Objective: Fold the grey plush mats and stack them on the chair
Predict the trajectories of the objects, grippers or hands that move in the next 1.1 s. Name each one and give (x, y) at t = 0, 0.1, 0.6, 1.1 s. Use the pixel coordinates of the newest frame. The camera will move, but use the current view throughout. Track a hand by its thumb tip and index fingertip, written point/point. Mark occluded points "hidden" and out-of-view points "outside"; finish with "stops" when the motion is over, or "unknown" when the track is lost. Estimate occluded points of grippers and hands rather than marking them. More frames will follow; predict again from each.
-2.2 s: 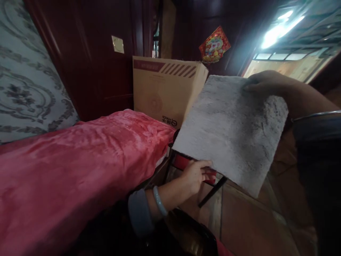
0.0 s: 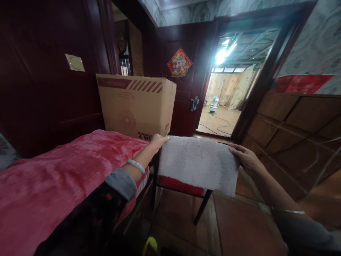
left hand: (172, 139)/(163, 141) (171, 139)/(163, 141) (170, 137)/(165, 138) (200, 160)/(198, 140)
right hand: (227, 149)/(227, 146) (228, 147)/(227, 145) (229, 147)/(227, 144) (199, 154)/(198, 139)

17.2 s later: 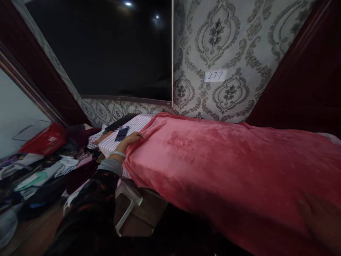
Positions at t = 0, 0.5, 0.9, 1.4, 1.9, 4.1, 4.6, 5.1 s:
pink fleece blanket: (240, 171) (242, 172) (239, 174) (242, 173) (240, 174) (264, 137) (250, 147) (220, 157)
left hand: (143, 141)/(145, 139) (140, 127)/(139, 126) (131, 105)/(133, 104) (129, 100)/(131, 98) (135, 107)/(135, 106) (154, 71)/(155, 70) (141, 75)/(140, 78) (155, 113)/(153, 113)

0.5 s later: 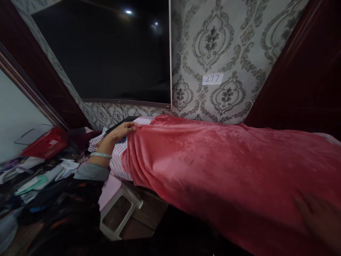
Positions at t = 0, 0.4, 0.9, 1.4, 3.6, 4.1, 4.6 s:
pink fleece blanket: (240, 172) (237, 174) (239, 172) (237, 173) (258, 137) (246, 147) (218, 158)
left hand: (140, 130)/(139, 129) (131, 109)/(133, 107) (129, 104)/(131, 102) (136, 110)/(135, 109) (153, 77)/(154, 75) (141, 80)/(140, 83) (155, 116)/(153, 116)

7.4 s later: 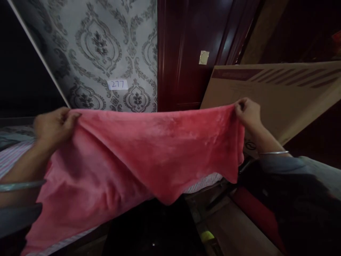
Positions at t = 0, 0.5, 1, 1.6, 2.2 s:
pink fleece blanket: (139, 156) (119, 152) (129, 163) (131, 164) (128, 164)
right hand: (235, 106)/(234, 107) (232, 100)/(235, 109) (180, 124)/(180, 128) (182, 141)/(179, 141) (207, 182)/(199, 184)

